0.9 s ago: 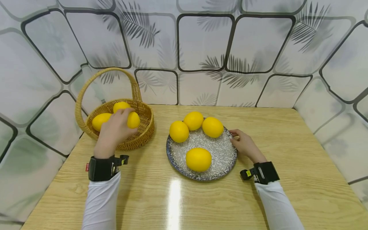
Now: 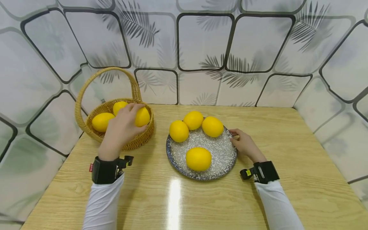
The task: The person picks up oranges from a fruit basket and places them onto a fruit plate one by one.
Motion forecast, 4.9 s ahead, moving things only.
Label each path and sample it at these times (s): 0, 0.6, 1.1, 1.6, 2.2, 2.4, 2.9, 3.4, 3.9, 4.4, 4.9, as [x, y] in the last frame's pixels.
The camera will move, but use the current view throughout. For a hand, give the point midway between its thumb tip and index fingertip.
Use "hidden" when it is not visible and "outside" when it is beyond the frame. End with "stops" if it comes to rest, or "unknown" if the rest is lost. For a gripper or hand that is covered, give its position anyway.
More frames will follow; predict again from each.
yellow orange: [141, 117] [153, 114] [174, 123] [191, 131] [200, 138] [211, 146] [221, 156] stops
left hand: [145, 116] [159, 113] [180, 122] [195, 131] [199, 134] [199, 137] [220, 161] [218, 158] [205, 140] [179, 119] [141, 101]

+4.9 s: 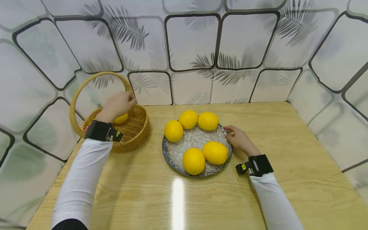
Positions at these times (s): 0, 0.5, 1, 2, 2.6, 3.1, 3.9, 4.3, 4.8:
yellow orange: [120, 116] [120, 115] [124, 116] [132, 103] [134, 108] [134, 107] [138, 107] [142, 106] [145, 104]
left hand: [134, 103] [120, 107] [125, 115] [131, 103] [134, 108] [135, 107] [139, 106] [141, 105] [146, 104]

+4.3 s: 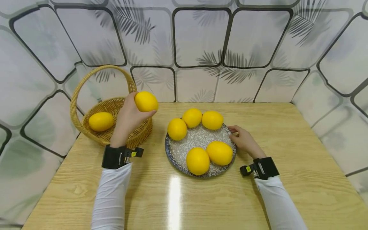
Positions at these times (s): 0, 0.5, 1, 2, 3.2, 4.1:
yellow orange: [147, 103] [150, 101] [164, 104] [193, 120] [209, 136] [204, 134]
left hand: [145, 101] [150, 101] [164, 105] [193, 119] [209, 134] [204, 133]

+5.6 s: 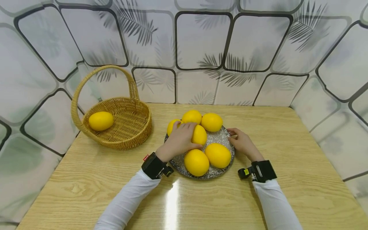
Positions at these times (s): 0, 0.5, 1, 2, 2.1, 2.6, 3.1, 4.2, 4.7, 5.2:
yellow orange: [101, 121] [101, 121] [101, 121] [101, 121] [101, 121] [101, 121] hidden [106, 122] [110, 123] [117, 126]
left hand: [200, 135] [200, 133] [200, 132] [175, 110] [169, 107] [128, 99] [110, 107] [109, 115] [116, 117] [120, 121]

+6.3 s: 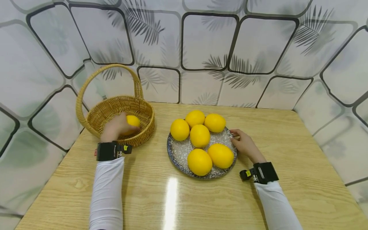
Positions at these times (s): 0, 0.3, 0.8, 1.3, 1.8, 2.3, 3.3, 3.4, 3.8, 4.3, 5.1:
yellow orange: [131, 123] [133, 122] [137, 113] [144, 109] [147, 108] [151, 107] [157, 107] [158, 107] [163, 110] [167, 111] [186, 123]
left hand: [133, 122] [134, 120] [139, 113] [146, 109] [150, 108] [154, 106] [159, 107] [161, 108] [165, 109] [170, 111] [189, 123]

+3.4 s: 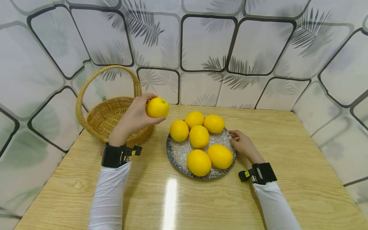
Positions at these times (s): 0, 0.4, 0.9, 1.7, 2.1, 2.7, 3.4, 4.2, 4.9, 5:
yellow orange: [158, 108] [162, 110] [166, 112] [185, 123] [192, 130] [199, 137] [196, 136] [192, 137] stops
left hand: [160, 108] [165, 110] [169, 112] [188, 124] [194, 129] [202, 138] [198, 137] [195, 138] stops

